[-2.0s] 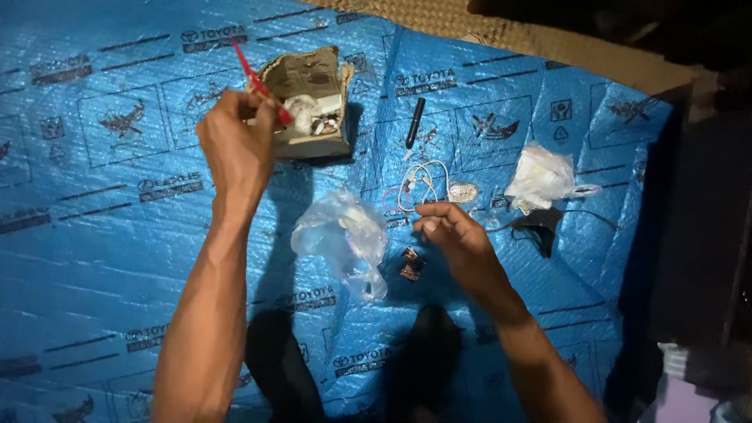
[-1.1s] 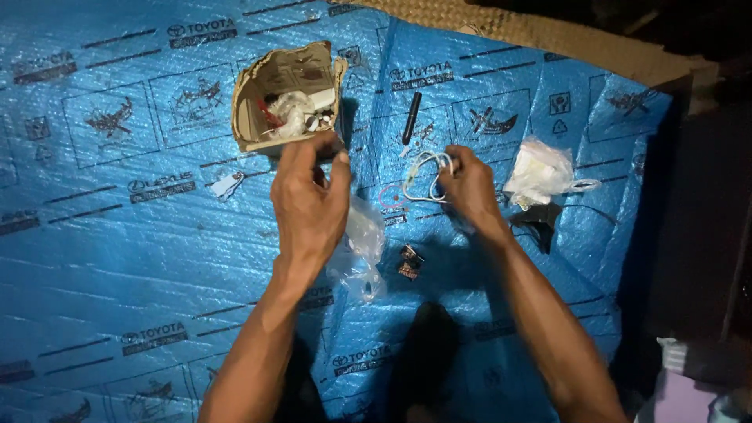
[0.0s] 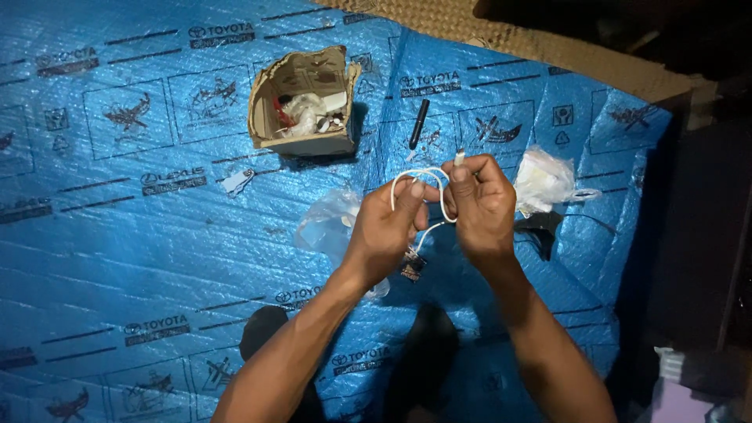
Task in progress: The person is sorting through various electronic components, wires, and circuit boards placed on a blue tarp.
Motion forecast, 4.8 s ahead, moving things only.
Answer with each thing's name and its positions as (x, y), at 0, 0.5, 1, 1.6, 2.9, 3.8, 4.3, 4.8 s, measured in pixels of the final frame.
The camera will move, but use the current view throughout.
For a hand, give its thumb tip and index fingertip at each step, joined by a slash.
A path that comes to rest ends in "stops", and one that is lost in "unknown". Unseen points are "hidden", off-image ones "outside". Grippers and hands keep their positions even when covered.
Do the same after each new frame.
white cable: (424, 197) (390, 188) (250, 74) (326, 131) (302, 141) stops
translucent plastic bag: (329, 228) (329, 228) (329, 228) (329, 228) (329, 228) (327, 250) stops
left hand: (420, 188)/(435, 198) (411, 177)/(421, 166) (263, 57)/(278, 73) (312, 113)/(310, 108) (320, 203)/(312, 187) (321, 227)/(315, 226) (300, 239)/(292, 248) (297, 248)/(287, 229)
right hand: (455, 168)/(450, 176) (414, 190)/(411, 175) (438, 201)/(433, 193) (436, 208)/(433, 197) (413, 189)/(416, 188) (387, 221)/(384, 212) (424, 194)/(417, 187) (392, 217)/(399, 193)

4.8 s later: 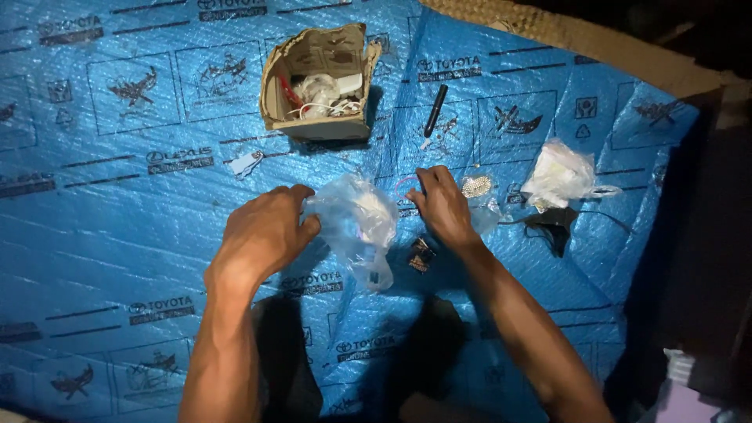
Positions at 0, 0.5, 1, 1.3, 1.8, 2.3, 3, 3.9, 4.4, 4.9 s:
translucent plastic bag: (357, 224) (362, 225) (371, 228) (373, 228) (369, 227) (374, 226) (378, 219) stops
pink wire loop: (405, 189) (405, 189) (405, 189) (405, 189) (406, 192) (365, 237) (377, 221) stops
clear packet of metal beads: (477, 188) (477, 188) (477, 188) (477, 188) (477, 188) (477, 188) (475, 189) (415, 63) (340, 72) (340, 72)
left hand: (315, 220)/(305, 200) (319, 213)/(313, 205) (345, 202)/(345, 196) (347, 195)/(343, 198) (344, 192)/(342, 195) (364, 190)/(362, 175) (352, 180)/(352, 173) (358, 155)/(353, 124) (313, 147)/(303, 119) (314, 157)/(304, 131)
right hand: (409, 195)/(419, 170) (420, 187)/(423, 183) (422, 197)/(421, 191) (404, 218)/(400, 206) (417, 188)/(422, 188) (389, 229)/(383, 220) (482, 172)/(487, 167) (406, 78)/(427, 62) (502, 62)/(495, 60) (451, 124)/(438, 112)

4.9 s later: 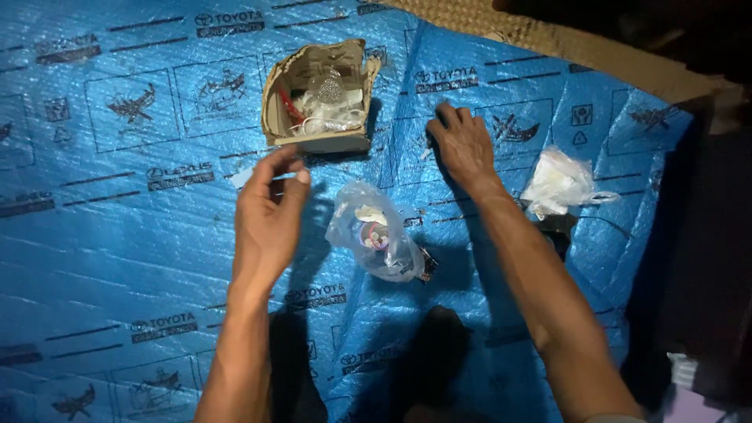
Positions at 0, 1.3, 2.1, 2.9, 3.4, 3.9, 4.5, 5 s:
black pen: (438, 123) (348, 80) stops
left hand: (305, 177)/(296, 151) (339, 193)/(315, 152) (366, 170)/(368, 146) (338, 224)/(321, 219) (350, 211)/(338, 217) (334, 226)/(323, 225) (335, 225)/(324, 227) (310, 229)/(310, 231)
right hand: (441, 137)/(428, 125) (392, 82)/(395, 64) (472, 175)/(478, 172) (415, 222)/(411, 213) (386, 233)/(387, 221) (423, 159)/(436, 145) (444, 154)/(440, 151) (418, 111)/(418, 104)

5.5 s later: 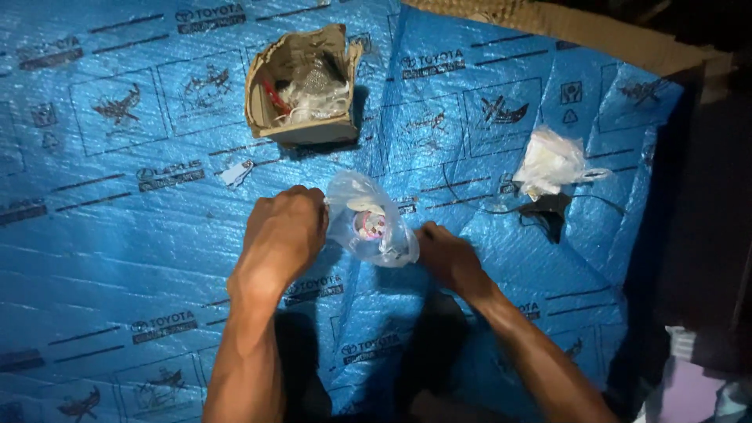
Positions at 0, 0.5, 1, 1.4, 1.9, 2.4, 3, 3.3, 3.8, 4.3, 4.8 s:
small black and copper component: (422, 239) (398, 122) (297, 87) (297, 87) (297, 87) hidden hidden hidden hidden hidden hidden
white plastic bag bundle: (551, 162) (551, 162) (551, 162) (556, 171) (524, 131) (297, 71) (311, 87) stops
black sheet scrap: (546, 214) (546, 214) (546, 214) (546, 214) (546, 214) (546, 214) (554, 206) (550, 210) (493, 188) (407, 119) (360, 97)
left hand: (322, 210)/(316, 214) (328, 218)/(322, 220) (344, 213)/(332, 211) (377, 202)/(352, 160) (354, 200)/(326, 157) (309, 205)/(274, 162) (356, 174)/(323, 117) (396, 171)/(365, 107) (343, 210)/(323, 182) (326, 211)/(315, 201) (311, 204)/(282, 176)
right hand: (424, 252)/(419, 245) (375, 136)/(383, 103) (496, 137)/(488, 130) (574, 179)/(620, 169) (519, 148)/(531, 128) (329, 103)/(295, 57) (527, 211)/(574, 182) (558, 208)/(564, 190) (518, 188)/(493, 157) (426, 133)/(437, 94) (388, 111)/(405, 76)

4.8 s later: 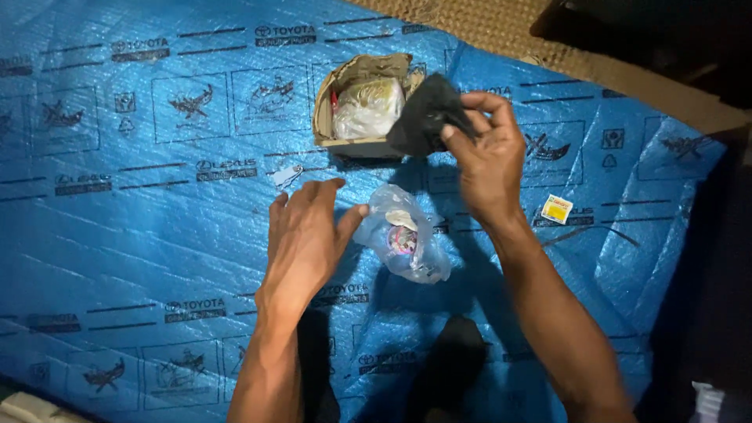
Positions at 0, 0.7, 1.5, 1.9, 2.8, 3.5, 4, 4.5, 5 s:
translucent plastic bag: (403, 235) (400, 235) (390, 204) (405, 221) (415, 214) (419, 198) stops
black sheet scrap: (429, 116) (410, 227) (390, 202) (384, 211) stops
small yellow and white packet: (557, 209) (557, 209) (557, 209) (551, 194) (527, 183) (445, 208) (437, 203) (432, 209) (377, 169)
left hand: (364, 209)/(339, 182) (375, 199)/(364, 216) (374, 194)/(372, 192) (366, 193)/(362, 195) (377, 196)/(365, 183) (431, 220)/(428, 196) (425, 221)/(419, 222) (421, 213)/(417, 196) (357, 172)/(355, 172)
right hand: (443, 132)/(463, 101) (429, 230)/(434, 229) (393, 222)/(395, 199) (544, 197)/(549, 183) (524, 188)/(525, 183) (445, 217)/(447, 212) (430, 222)/(428, 212) (438, 222)/(434, 222) (572, 224)/(571, 204)

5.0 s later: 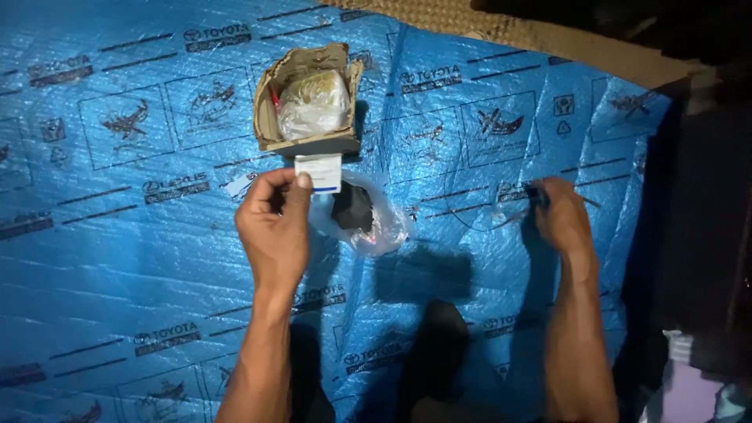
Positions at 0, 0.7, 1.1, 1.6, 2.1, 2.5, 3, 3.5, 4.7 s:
translucent plastic bag: (364, 214) (364, 214) (364, 214) (307, 235) (308, 238) (322, 230) (311, 237) (320, 240) (278, 232)
black sheet scrap: (351, 207) (351, 207) (351, 207) (351, 207) (351, 207) (351, 207) (351, 207) (351, 207) (274, 216)
small yellow and white packet: (318, 173) (250, 176) (324, 235) (304, 216) (311, 222) (305, 215) (300, 217) (305, 218) (278, 219)
thin dark strip: (541, 200) (480, 189) (437, 213) (350, 216) (347, 226) (344, 233) (352, 237) hidden hidden
thin black wire: (459, 220) (446, 205) (412, 222) (392, 215) (374, 208) (362, 203) (362, 203) (362, 203) hidden
left hand: (304, 177)/(303, 177) (241, 177)/(244, 177) (319, 226)/(317, 226) (296, 208)/(301, 208) (308, 212)/(314, 213) (300, 207)/(301, 205) (297, 209)/(299, 208) (300, 206)/(303, 209) (273, 209)/(278, 203)
right hand: (538, 200)/(535, 179) (499, 177)/(490, 173) (451, 173)/(433, 171) (356, 192)/(348, 193) (381, 221)/(379, 212) (361, 259)/(347, 251) (394, 291)/(393, 245) (382, 287)/(375, 278) (337, 225)/(322, 218)

